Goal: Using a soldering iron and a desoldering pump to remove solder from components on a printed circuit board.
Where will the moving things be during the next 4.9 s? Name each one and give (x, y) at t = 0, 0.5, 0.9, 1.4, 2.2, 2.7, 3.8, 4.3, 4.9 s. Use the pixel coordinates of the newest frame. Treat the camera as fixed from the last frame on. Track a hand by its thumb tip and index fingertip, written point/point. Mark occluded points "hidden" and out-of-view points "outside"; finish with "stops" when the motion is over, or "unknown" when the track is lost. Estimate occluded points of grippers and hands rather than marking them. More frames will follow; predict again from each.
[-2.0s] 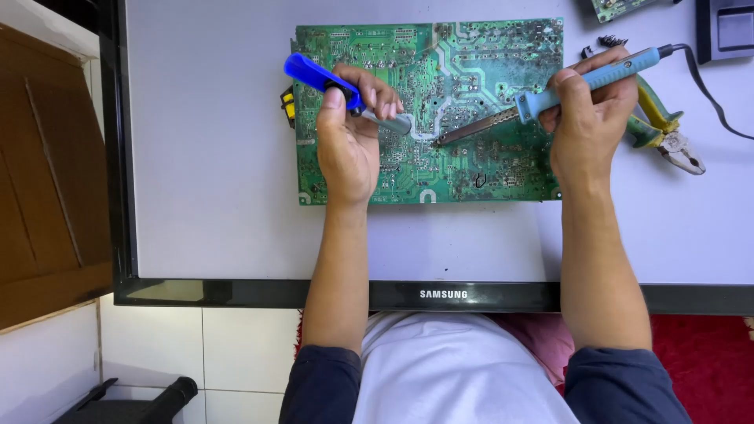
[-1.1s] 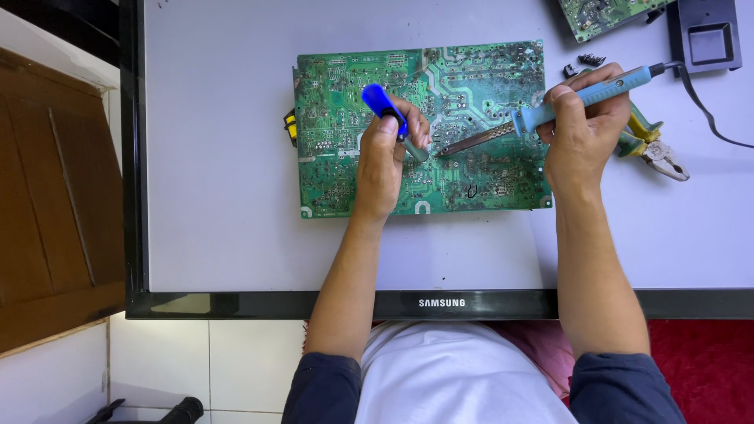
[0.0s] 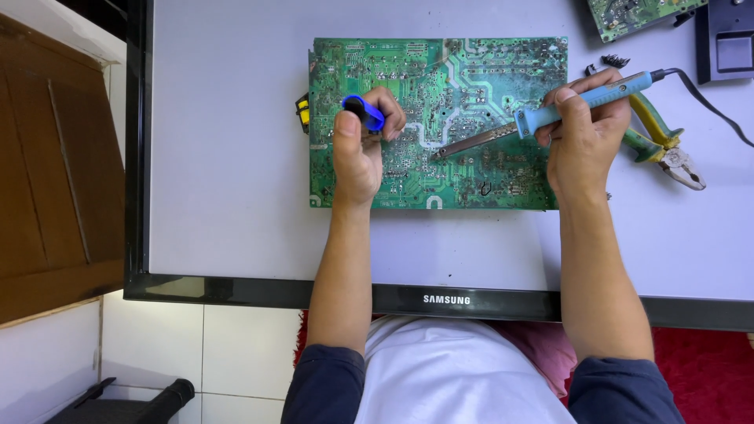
light blue soldering iron: (549, 114) (540, 119) (543, 116) (541, 124) (544, 128) (545, 135) (575, 120) (582, 113) (535, 111)
blue and silver desoldering pump: (372, 121) (368, 102) (365, 101) (361, 101) (363, 101) (348, 108) (415, 130) (418, 122) (343, 109)
left hand: (351, 113)/(389, 138) (365, 93)/(387, 105) (361, 92)/(385, 102) (357, 92)/(379, 101) (360, 93)/(382, 103) (339, 97)/(361, 108) (416, 117)/(431, 133) (442, 134)/(439, 138) (282, 113)/(356, 122)
right hand: (566, 90)/(579, 96) (552, 95)/(564, 100) (557, 92)/(570, 97) (554, 99)/(568, 103) (553, 110)/(566, 107) (549, 122)/(565, 110) (592, 97)/(611, 96) (598, 91)/(621, 92) (550, 87)/(561, 93)

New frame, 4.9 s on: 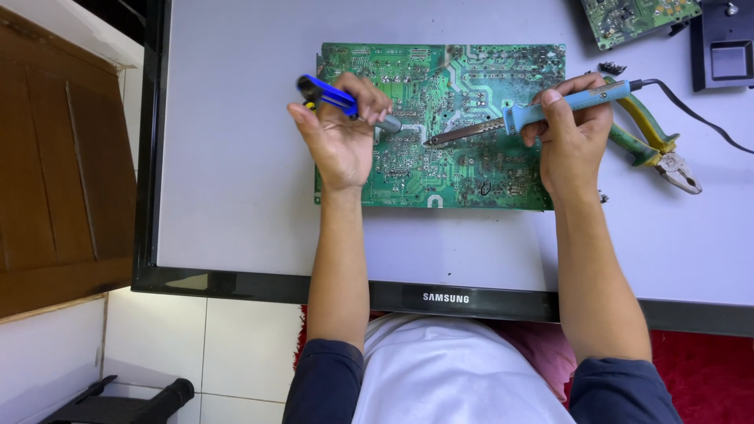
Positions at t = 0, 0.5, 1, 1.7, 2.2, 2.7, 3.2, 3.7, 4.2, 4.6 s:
light blue soldering iron: (535, 113) (528, 112) (521, 121) (502, 130) (502, 133) (496, 143) (496, 141) (497, 138) (497, 136) (501, 131)
blue and silver desoldering pump: (350, 106) (364, 84) (344, 74) (330, 83) (333, 83) (332, 85) (336, 86) (343, 89) (347, 94) (355, 104)
left hand: (292, 109)/(362, 120) (354, 63)/(373, 83) (332, 53)/(350, 65) (320, 63)/(344, 69) (324, 64)/(348, 72) (323, 64)/(346, 75) (326, 66)/(350, 77) (337, 68)/(358, 77) (336, 75)/(359, 82) (348, 84)/(367, 94)
right hand: (549, 91)/(560, 97) (537, 100)/(549, 98) (536, 102)/(542, 107) (512, 115)/(522, 116) (508, 116)/(529, 123) (493, 139)/(511, 129) (495, 127)/(522, 132) (499, 120)/(527, 130) (497, 119)/(521, 129) (511, 109)/(525, 126)

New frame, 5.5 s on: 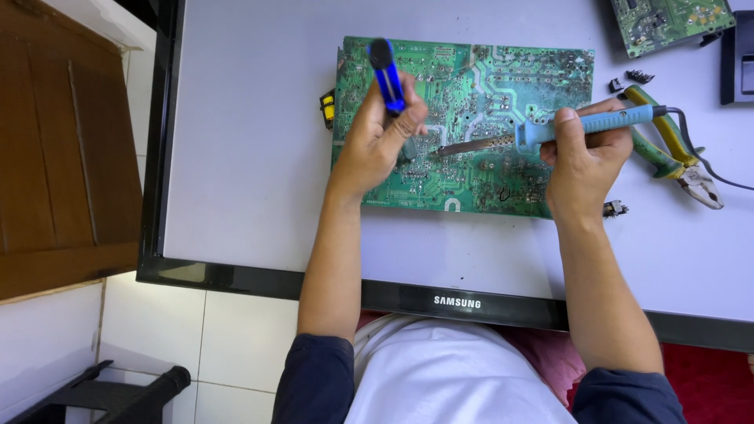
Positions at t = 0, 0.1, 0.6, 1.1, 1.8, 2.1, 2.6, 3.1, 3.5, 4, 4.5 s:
light blue soldering iron: (548, 132) (546, 130) (518, 133) (514, 136) (503, 139) (503, 139) (503, 141) (492, 146) (492, 146) (555, 125) (568, 114)
blue and silver desoldering pump: (395, 105) (378, 99) (358, 109) (379, 104) (370, 95) (348, 92) (354, 91) (352, 90) (351, 90) (350, 109) (367, 97)
left hand: (421, 109)/(421, 100) (409, 101)/(402, 90) (318, 83)/(367, 122) (381, 98)/(396, 105) (367, 81)/(386, 94) (342, 81)/(360, 88) (348, 77)/(367, 87) (347, 77)/(367, 88) (346, 76)/(366, 87) (318, 87)/(361, 122) (364, 84)/(384, 91)
right hand: (567, 108)/(581, 128) (564, 107)/(578, 126) (536, 114)/(551, 126) (529, 117)/(544, 127) (517, 125)/(530, 129) (517, 124)/(533, 130) (518, 121)/(536, 134) (502, 133)/(517, 141) (501, 138)/(517, 141) (581, 106)/(587, 118) (596, 100)/(603, 110)

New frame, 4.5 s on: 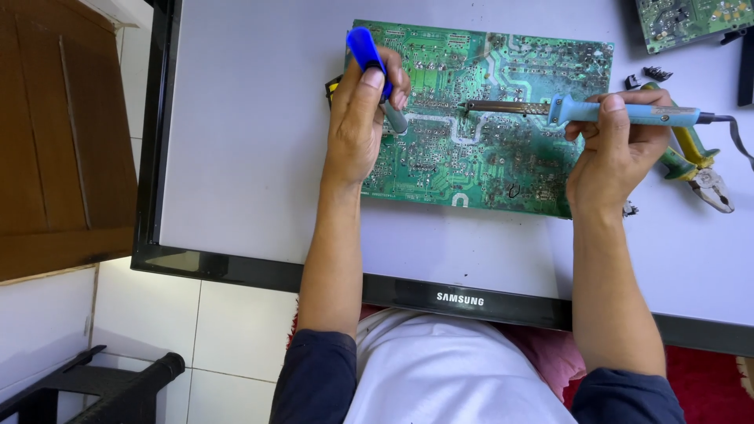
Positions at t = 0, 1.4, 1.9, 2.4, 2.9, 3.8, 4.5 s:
light blue soldering iron: (584, 111) (552, 150) (564, 136) (603, 122) (587, 101) (587, 105) (576, 79)
blue and silver desoldering pump: (381, 86) (384, 77) (426, 60) (443, 60) (409, 64) (427, 72) (401, 65)
left hand: (378, 72)/(398, 80) (374, 67)/(396, 74) (415, 49)/(439, 58) (450, 67)/(461, 59) (427, 59)/(435, 55) (425, 63)/(449, 82) (392, 49)/(417, 64)
right hand: (615, 97)/(621, 108) (559, 180)/(559, 164) (582, 146)/(580, 134) (622, 130)/(623, 123) (610, 91)/(626, 93) (614, 98)/(628, 95) (582, 53)/(615, 67)

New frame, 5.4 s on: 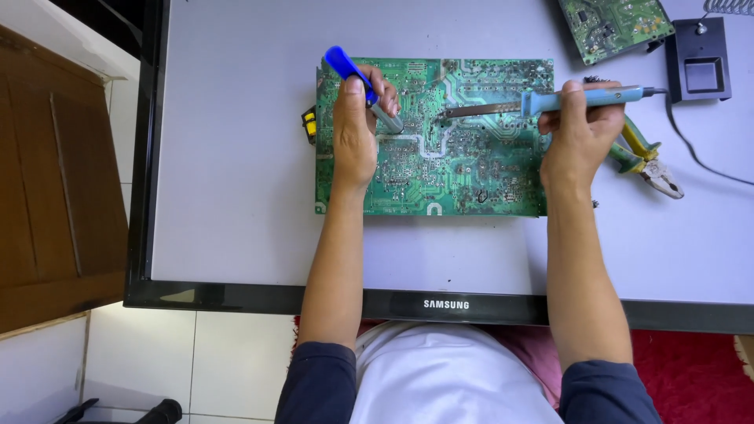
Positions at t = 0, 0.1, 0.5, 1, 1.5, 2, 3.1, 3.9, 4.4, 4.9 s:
light blue soldering iron: (549, 102) (541, 104) (538, 108) (536, 116) (543, 116) (559, 113) (539, 113) stops
blue and silver desoldering pump: (366, 94) (366, 94) (364, 94) (360, 95) (397, 82) (420, 79) (392, 102) (378, 95) stops
left hand: (358, 81)/(383, 92) (357, 82)/(383, 93) (355, 82)/(380, 94) (346, 83)/(371, 93) (386, 71)/(410, 81) (439, 84)/(441, 79) (384, 97)/(406, 114) (366, 90)/(395, 94) stops
right hand: (574, 82)/(581, 94) (567, 84)/(571, 96) (556, 97)/(565, 97) (552, 112)/(564, 108) (561, 106)/(573, 106) (579, 102)/(592, 104) (558, 103)/(571, 97) (564, 103)/(577, 102) (564, 97)/(580, 99) (562, 91)/(575, 101)

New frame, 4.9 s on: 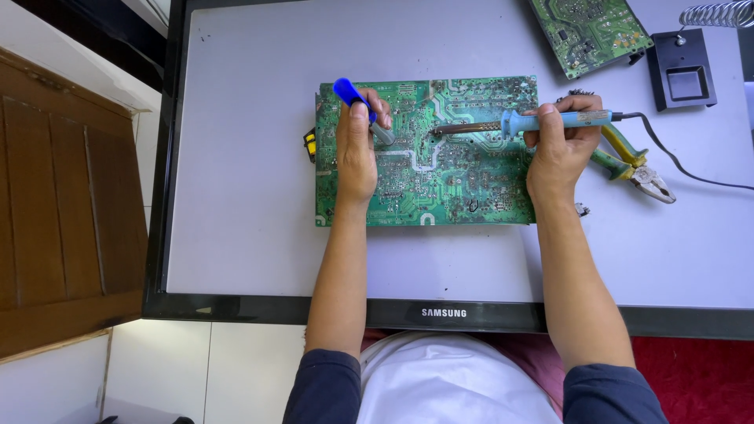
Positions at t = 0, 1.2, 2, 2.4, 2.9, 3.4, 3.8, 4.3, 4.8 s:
blue and silver desoldering pump: (366, 113) (412, 95) (382, 97) (367, 124) (384, 133) (340, 109) (301, 112) (305, 115) (309, 123)
left hand: (354, 109)/(380, 110) (404, 85)/(427, 89) (399, 93)/(404, 90) (338, 127)/(377, 121) (370, 121)/(396, 139) (317, 93)/(342, 102) (267, 92)/(294, 98) (274, 92)/(301, 99) (279, 98)/(307, 106)
right hand: (545, 102)/(560, 111) (558, 105)/(570, 111) (566, 99)/(574, 108) (569, 100)/(574, 108) (563, 100)/(571, 107) (563, 101)/(571, 107) (555, 97)/(561, 103) (560, 98)/(567, 105) (563, 103)/(572, 108)

